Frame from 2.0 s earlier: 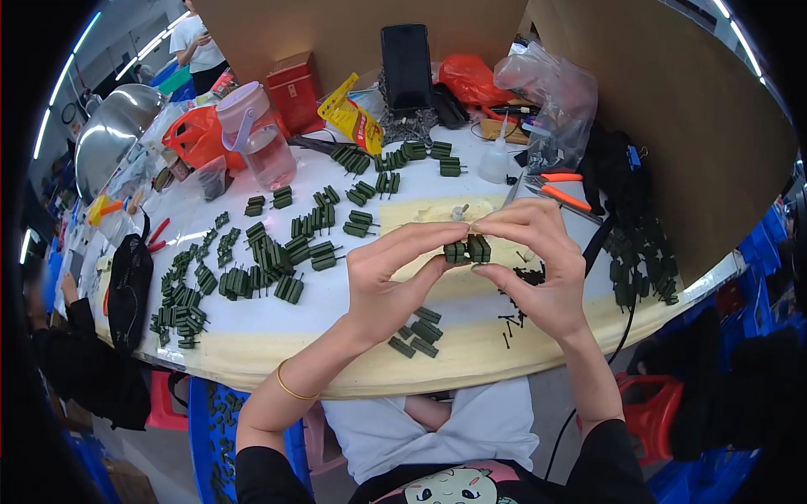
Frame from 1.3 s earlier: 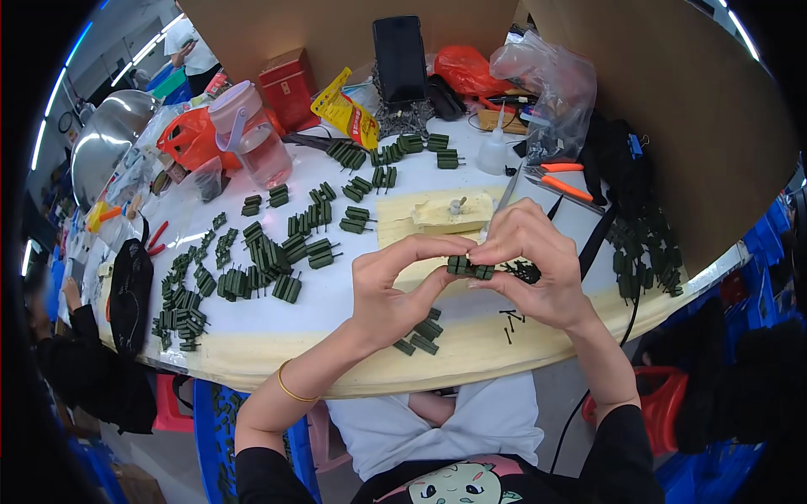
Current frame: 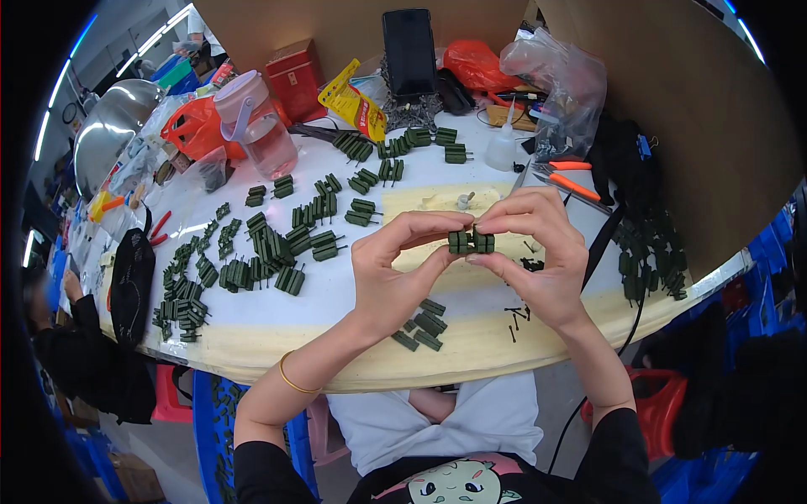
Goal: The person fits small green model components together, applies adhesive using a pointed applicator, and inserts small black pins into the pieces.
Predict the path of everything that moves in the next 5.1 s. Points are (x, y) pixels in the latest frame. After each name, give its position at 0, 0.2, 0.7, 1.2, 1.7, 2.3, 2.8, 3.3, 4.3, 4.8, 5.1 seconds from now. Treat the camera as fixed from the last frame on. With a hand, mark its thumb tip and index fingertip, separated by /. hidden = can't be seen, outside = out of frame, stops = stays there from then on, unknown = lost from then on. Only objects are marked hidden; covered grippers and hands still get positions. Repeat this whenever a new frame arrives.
green model assembly: (472, 243) (469, 241) (469, 253) (480, 256) (469, 245) (458, 237) (448, 239) (450, 235) (472, 314) (473, 323) (473, 325)
black tweezers with taped end: hidden hidden hidden hidden (552, 223) (552, 223) (557, 213) (614, 212) (520, 288) (529, 310) (529, 312)
left hand: (454, 256)/(458, 224) (454, 256)/(457, 222) (481, 273)/(485, 239) (474, 271)/(479, 240) (465, 265)/(466, 236) (461, 260)/(459, 231) (446, 261)/(447, 232) (452, 255)/(452, 224) (472, 306)/(486, 292) (469, 319)/(451, 311) (459, 317)/(461, 308)
right hand: (474, 261)/(483, 228) (478, 261)/(482, 233) (486, 262)/(481, 243) (498, 261)/(495, 234) (590, 210)/(587, 198) (590, 212)/(583, 199) (572, 218)/(566, 207) (578, 214)/(573, 207) (470, 314)/(452, 290) (473, 316)/(458, 305) (476, 310)/(460, 305)

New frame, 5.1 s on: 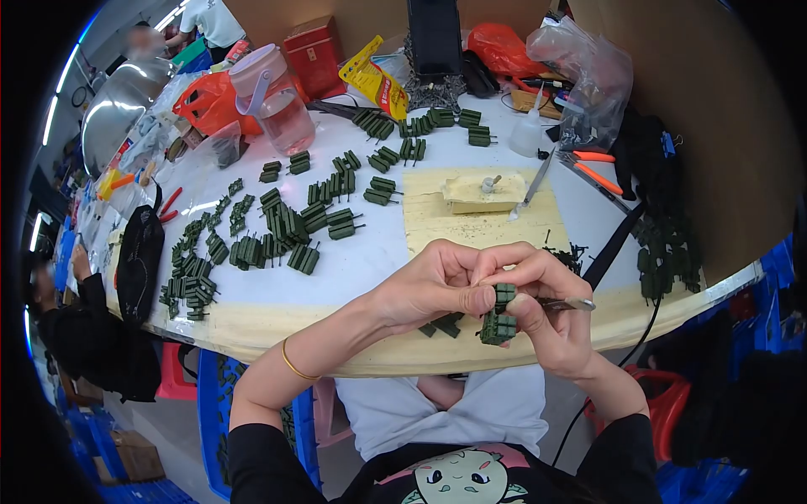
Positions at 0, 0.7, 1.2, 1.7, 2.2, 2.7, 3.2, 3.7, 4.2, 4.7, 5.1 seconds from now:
green model assembly: (499, 314) (503, 244) (509, 245) (502, 242) (501, 262) (508, 241) (505, 236) (484, 222) (484, 222) (478, 231) (443, 211)
black tweezers with taped end: (555, 304) (557, 284) (542, 278) (529, 281) (528, 302) (539, 282) (547, 272) hidden hidden hidden (592, 207)
left hand: (485, 305)/(486, 295) (485, 268)/(485, 226) (482, 265)/(510, 229) (462, 254)/(497, 230) (469, 272)/(489, 247) (481, 247)/(500, 214) (478, 256)/(497, 221) (472, 246)/(485, 209) (471, 248)/(480, 212) (473, 254)/(476, 214) (449, 238)/(446, 201)
right hand: (506, 299)/(488, 292) (503, 259)/(506, 221) (499, 257)/(504, 226) (490, 257)/(496, 228) (493, 275)/(498, 256) (503, 259)/(510, 239) (504, 250)/(509, 222) (560, 222)/(570, 185) (531, 238)/(536, 196) (491, 242)/(482, 215) (500, 185)/(499, 166)

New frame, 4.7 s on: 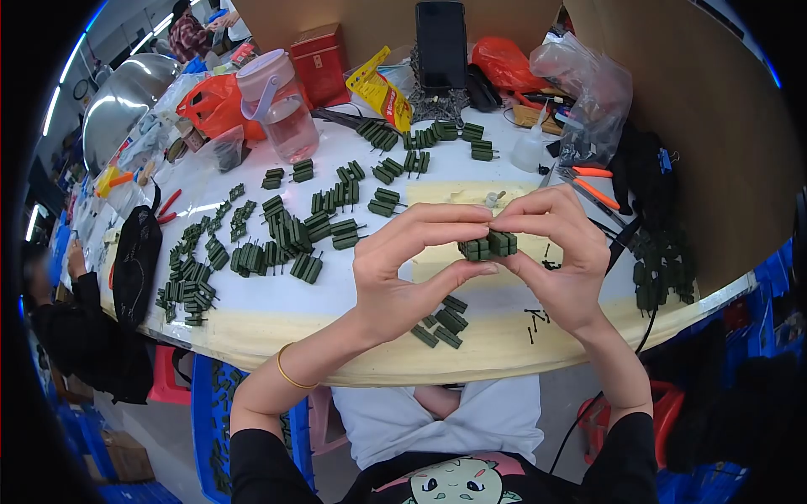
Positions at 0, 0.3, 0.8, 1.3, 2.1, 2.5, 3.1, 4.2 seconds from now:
green model assembly: (487, 246) (452, 225) (440, 233) (443, 236) (465, 218) (467, 218) (465, 214) (477, 229)
thin pointed glue applicator: (501, 194) (500, 193) (532, 188) (495, 221) (511, 235) (492, 238) (500, 194) (505, 194)
left hand: (481, 268)/(486, 230) (457, 252)/(456, 216) (448, 242)/(448, 215) (451, 244)/(453, 217) (462, 242)/(455, 206) (464, 241)/(456, 210) (458, 237)/(455, 204) (464, 251)/(473, 207)
right hand: (497, 256)/(491, 231) (505, 201)/(504, 182) (522, 190)/(518, 186) (518, 208)/(513, 206) (544, 230)/(540, 219) (503, 256)/(496, 239) (516, 186)/(513, 181) (467, 251)/(458, 208)

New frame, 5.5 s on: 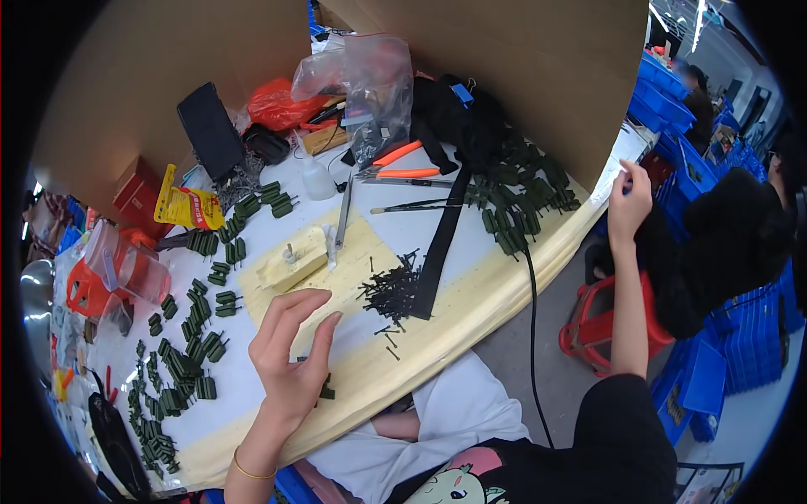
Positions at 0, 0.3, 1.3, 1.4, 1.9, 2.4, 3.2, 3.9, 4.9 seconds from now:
green model assembly: hidden hidden (358, 309) (344, 305) (301, 316) (299, 325) (319, 343) (300, 322) (290, 331)
left hand: (334, 321)/(330, 299) (340, 321)/(338, 297) (350, 331)/(342, 298) (340, 328)/(331, 296) (297, 332)/(283, 306) (293, 342)/(277, 315) (325, 357)/(313, 326) (314, 340)/(294, 306) (304, 340)/(284, 320)
right hand: (614, 179)/(617, 165) (570, 195)/(573, 180) (356, 294)/(333, 269) (358, 295)/(333, 267) (328, 320)/(292, 303) (322, 329)/(288, 318) (344, 350)/(329, 339) (325, 320)/(297, 312) (310, 329)/(297, 320)

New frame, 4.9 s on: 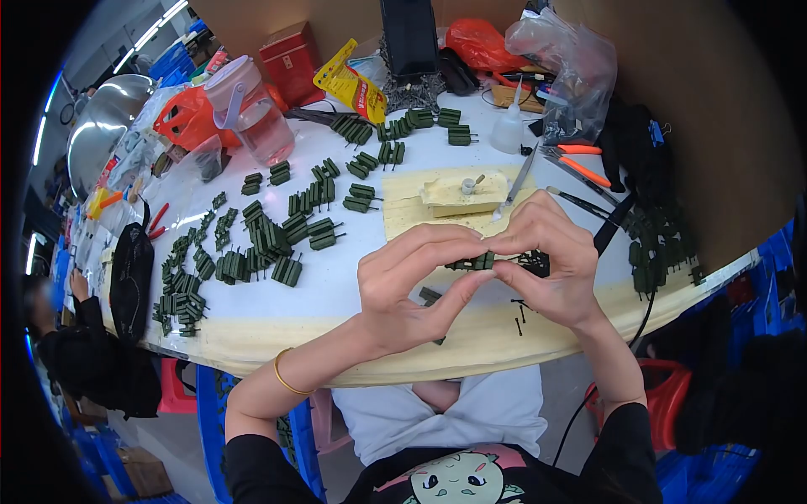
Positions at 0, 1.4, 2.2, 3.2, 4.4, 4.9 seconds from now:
green model assembly: (472, 262) (471, 253) (470, 268) (464, 246) (427, 241) (427, 243)
left hand: (476, 277)/(481, 249) (473, 273)/(487, 231) (473, 285)/(489, 243) (467, 261)/(472, 233) (439, 260)/(446, 222) (437, 259)/(443, 225)
right hand: (488, 269)/(492, 255) (490, 265)/(480, 246) (490, 272)/(483, 259) (484, 257)/(480, 234) (481, 245)/(468, 222) (596, 208)/(599, 199)

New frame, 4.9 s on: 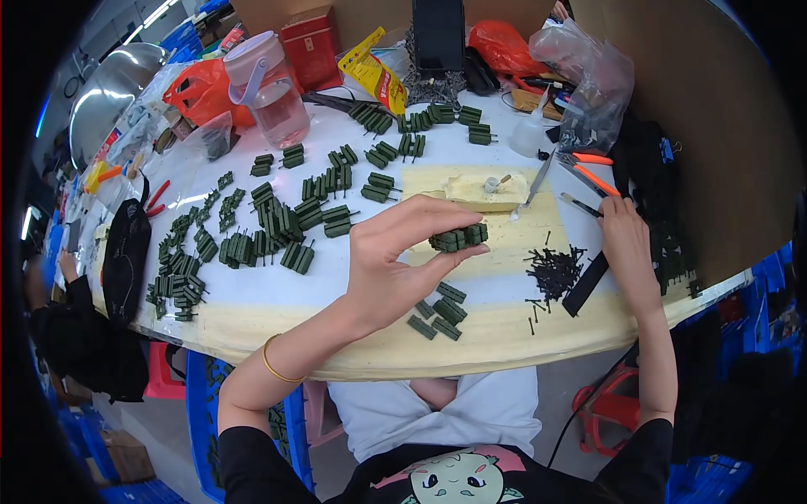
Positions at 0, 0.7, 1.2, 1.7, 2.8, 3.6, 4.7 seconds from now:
green model assembly: (459, 237) (470, 253) (474, 259) (468, 268) (485, 269) (472, 238) (471, 246)
black tweezers with taped end: (588, 209) (572, 295) (575, 287) (554, 276) (552, 249) (606, 228) (600, 222)
left hand: (466, 254)/(479, 220) (467, 262)/(487, 232) (471, 268)/(491, 240) (466, 278)/(481, 260) unknown
right hand: (608, 217)/(611, 208) (528, 304)/(520, 269) (531, 291)/(518, 263) (518, 285)/(500, 264) (510, 268)/(496, 254) (611, 220)/(602, 200) (498, 266)/(491, 235)

